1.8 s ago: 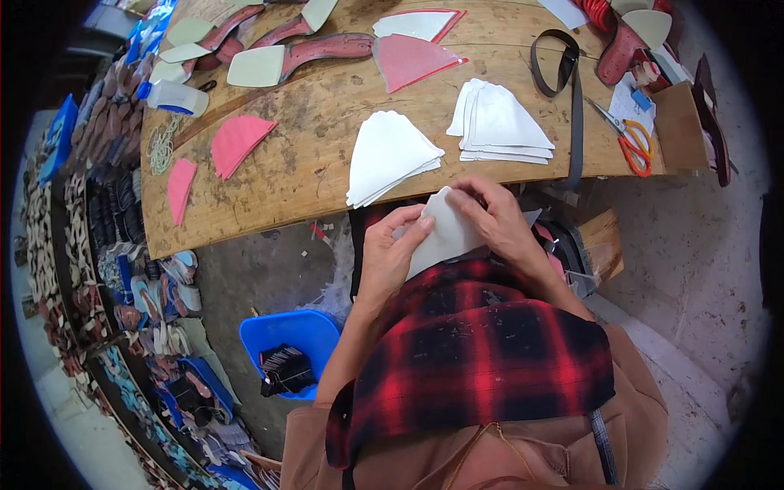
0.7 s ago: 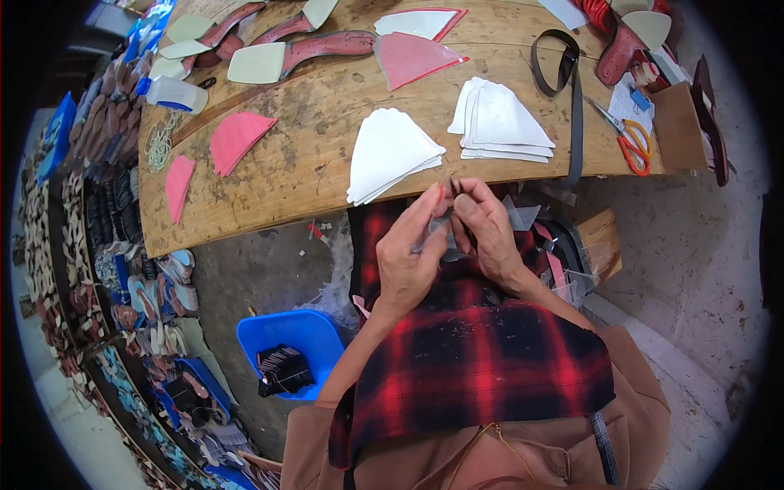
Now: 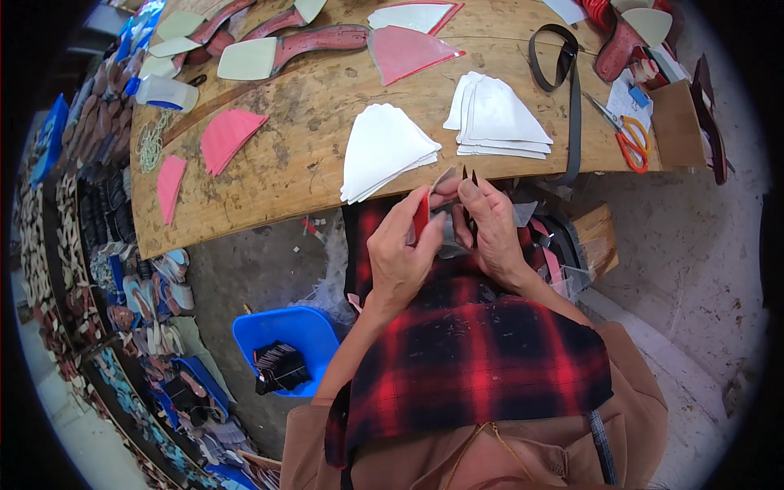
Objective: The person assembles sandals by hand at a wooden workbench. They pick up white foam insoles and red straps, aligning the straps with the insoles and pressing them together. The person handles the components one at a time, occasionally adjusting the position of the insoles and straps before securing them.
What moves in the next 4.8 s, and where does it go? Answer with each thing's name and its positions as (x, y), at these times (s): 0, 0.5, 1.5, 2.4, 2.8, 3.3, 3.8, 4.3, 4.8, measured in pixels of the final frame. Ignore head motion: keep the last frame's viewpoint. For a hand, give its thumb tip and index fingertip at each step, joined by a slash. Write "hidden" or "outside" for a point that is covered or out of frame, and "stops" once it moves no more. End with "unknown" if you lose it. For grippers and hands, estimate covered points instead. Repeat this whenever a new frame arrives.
small black thread snips: (469, 184) (460, 196) (463, 194) hidden hidden (498, 199) (492, 224) (488, 203) (457, 60)
red and white fan-shaped shoe piece: (429, 206) (434, 201) (442, 211) (440, 209) (440, 214) (456, 255) (413, 248) (425, 233) (388, 148)
left hand: (440, 218)/(426, 189) (422, 221)/(423, 188) (432, 209)/(436, 204) (404, 185)/(414, 178) (438, 212)/(421, 222) (427, 261)/(433, 261) (425, 274)/(432, 277) (398, 267)/(400, 272) (358, 157)/(337, 130)
right hand: (463, 184)/(445, 191) (442, 201)/(437, 200) (435, 199)/(441, 214) (464, 215)/(472, 183) (443, 202)/(449, 195) (468, 209)/(471, 224) (494, 191)/(452, 227) (449, 213)/(461, 226) (439, 62)/(450, 49)

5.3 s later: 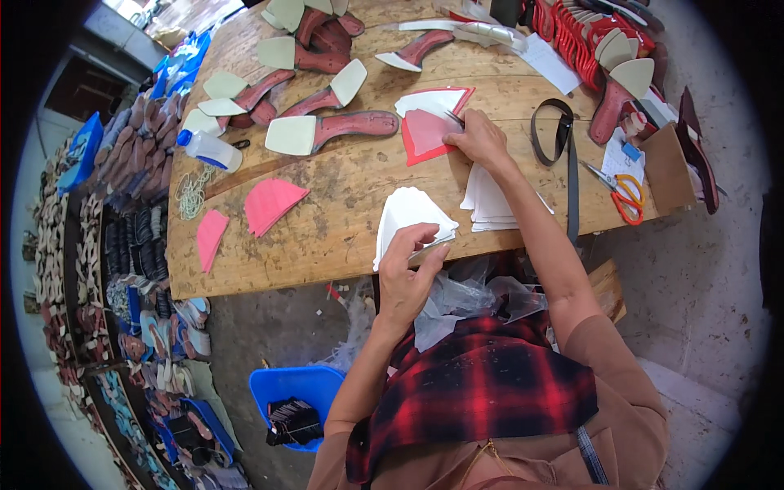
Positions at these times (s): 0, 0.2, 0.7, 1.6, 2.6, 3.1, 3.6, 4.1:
small black thread snips: (456, 120) (468, 123) hidden hidden hidden (483, 271) (480, 275) (477, 293)
red and white fan-shaped shoe piece: (428, 135) (447, 118) (458, 286) (456, 284) (457, 276) (463, 291) (464, 286) (463, 281)
left hand: (443, 251)/(435, 230) (437, 250)/(425, 227) (447, 284)/(448, 269) (440, 277)/(436, 257) (451, 280)/(445, 256) (457, 283)/(461, 268) (457, 282)/(459, 263) (454, 267)/(459, 263)
right hand: (451, 138)/(464, 124) (462, 136)/(473, 128) (478, 283)/(489, 256) (501, 262)/(494, 248) (462, 275)/(462, 267) (473, 281)/(470, 274) (469, 276)/(471, 267) (468, 295)/(468, 278)

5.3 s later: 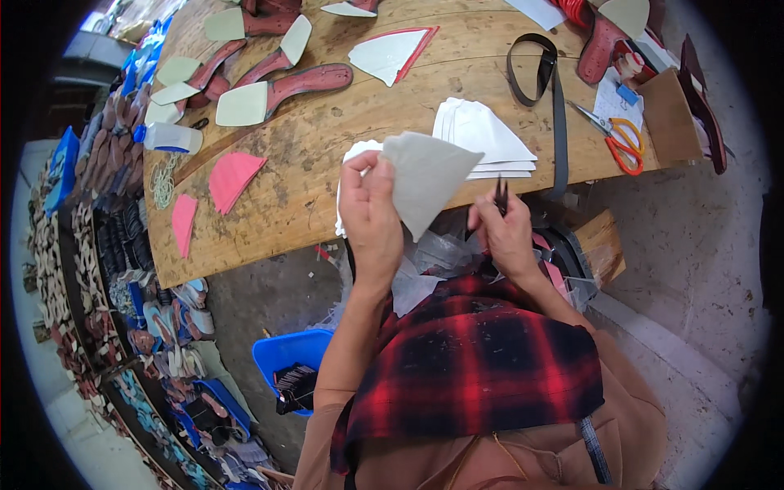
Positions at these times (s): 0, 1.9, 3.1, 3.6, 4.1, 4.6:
small black thread snips: (501, 200) (476, 173) (397, 45) (465, 178) (430, 226) (433, 226)
red and white fan-shaped shoe piece: (426, 175) (444, 185) (379, 179) (367, 181) stops
white fan-shaped shoe piece: (388, 55) (388, 55) (380, 64) (417, 185) (433, 227) (436, 225)
left hand: (386, 166)/(386, 157) (424, 185)/(402, 148) (359, 177)/(341, 160) (397, 187)/(400, 160) (426, 239)/(430, 216) (428, 238)/(425, 211)
right hand: (478, 195)/(478, 208) (458, 186)/(458, 194) (396, 63)/(407, 43) (433, 191)/(434, 181) (438, 235)/(439, 226) (440, 233)/(437, 230)

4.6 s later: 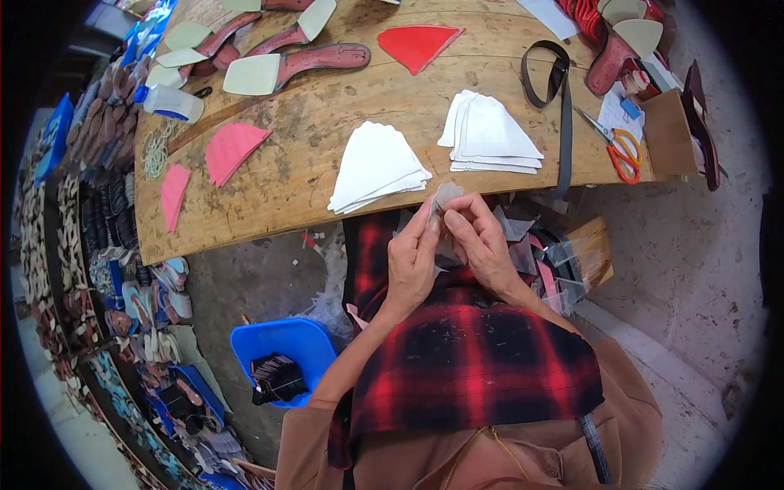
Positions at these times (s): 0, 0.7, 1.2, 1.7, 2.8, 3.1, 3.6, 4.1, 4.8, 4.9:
small black thread snips: (442, 211) (468, 222) (462, 213) (457, 254) hidden hidden hidden (403, 70) (481, 161) (471, 167)
white fan-shaped shoe piece: (445, 211) (447, 247) (448, 231) (430, 234) (414, 230) (421, 210) (498, 117) (491, 130) stops
red and white fan-shaped shoe piece: (418, 47) (418, 47) (418, 47) (418, 47) (418, 47) (418, 47) (418, 47) (414, 38) (423, 180) (431, 199)
left hand: (436, 223)/(433, 197) (437, 232)/(447, 215) (436, 226)/(439, 205) (416, 207)/(431, 203) (394, 209)/(402, 211) (389, 205)/(395, 207) (348, 252)/(344, 252) (334, 284)/(322, 273) (418, 175)/(421, 157) (420, 186)/(426, 174)
right hand: (450, 218)/(445, 216) (451, 228)/(449, 222) (449, 217)/(444, 218) (447, 249)/(448, 236) (477, 202)/(475, 195) (450, 227)/(443, 214) (514, 134)/(525, 124) (420, 63)/(425, 57) (464, 170)/(456, 166) (472, 171)/(468, 160)

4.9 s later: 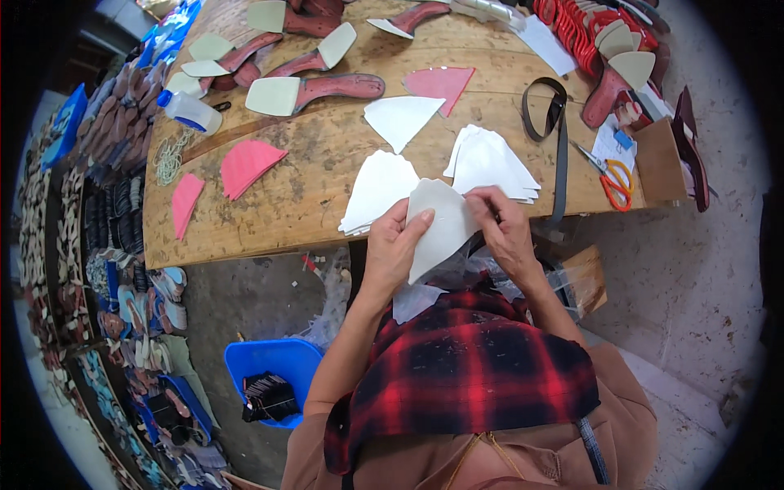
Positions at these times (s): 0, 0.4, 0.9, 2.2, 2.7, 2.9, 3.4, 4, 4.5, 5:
small black thread snips: (475, 196) (437, 214) (430, 223) (450, 258) (496, 252) (512, 250) (549, 244) (498, 223) (442, 203) (440, 206)
red and white fan-shaped shoe piece: (439, 224) (437, 241) (433, 220) (438, 241) (420, 205) (388, 185) stops
white fan-shaped shoe piece: (401, 119) (401, 119) (401, 119) (401, 119) (401, 119) (401, 119) (408, 115) (459, 172) (447, 191) (448, 196)
left hand: (428, 212)/(434, 201) (427, 227)/(427, 208) (423, 235)/(420, 217) (417, 221)/(426, 213) (374, 179)/(385, 177) (361, 156)/(362, 152) (400, 124)/(368, 113) (440, 182)/(447, 176) (425, 211)/(425, 192) (428, 209)/(429, 193)
right hand: (476, 201)/(472, 190) (442, 225)/(444, 212) (436, 235)/(439, 230) (440, 255)/(444, 238) (479, 248)/(481, 257) (524, 275)/(530, 274) (538, 241)/(545, 240) (475, 201)/(465, 185) (443, 215)/(447, 199) (443, 217)/(449, 202)

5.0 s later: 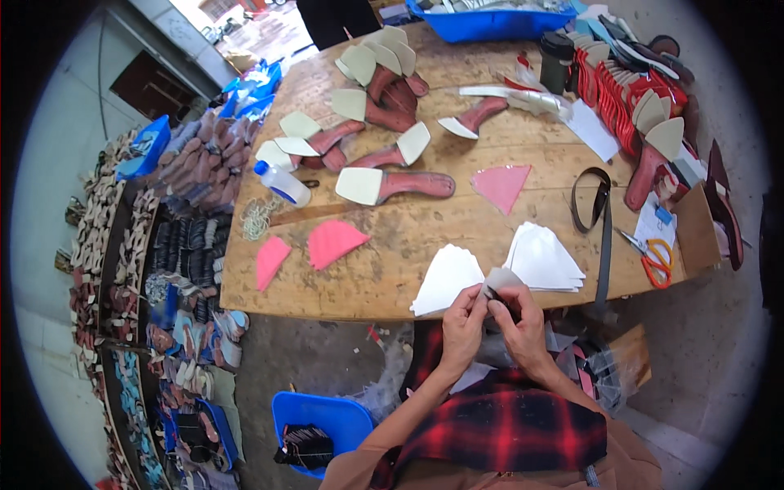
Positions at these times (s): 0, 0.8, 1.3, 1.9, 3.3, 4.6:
small black thread snips: (494, 295) (495, 299) (497, 302) (513, 309) (524, 312) (529, 317)
white fan-shaped shoe piece: (501, 287) (505, 292) (502, 296) (507, 301) (509, 323) (506, 336)
left hand: (484, 298)/(486, 283) (491, 304)/(490, 290) (487, 308)/(488, 293) (492, 313)/(492, 291) (502, 320)/(505, 306) (501, 321)/(503, 310)
right hand: (495, 305)/(501, 292) (505, 302)/(506, 297) (497, 309)/(501, 303) (504, 313)/(508, 299) (512, 317)/(516, 307) (516, 322)/(518, 315)

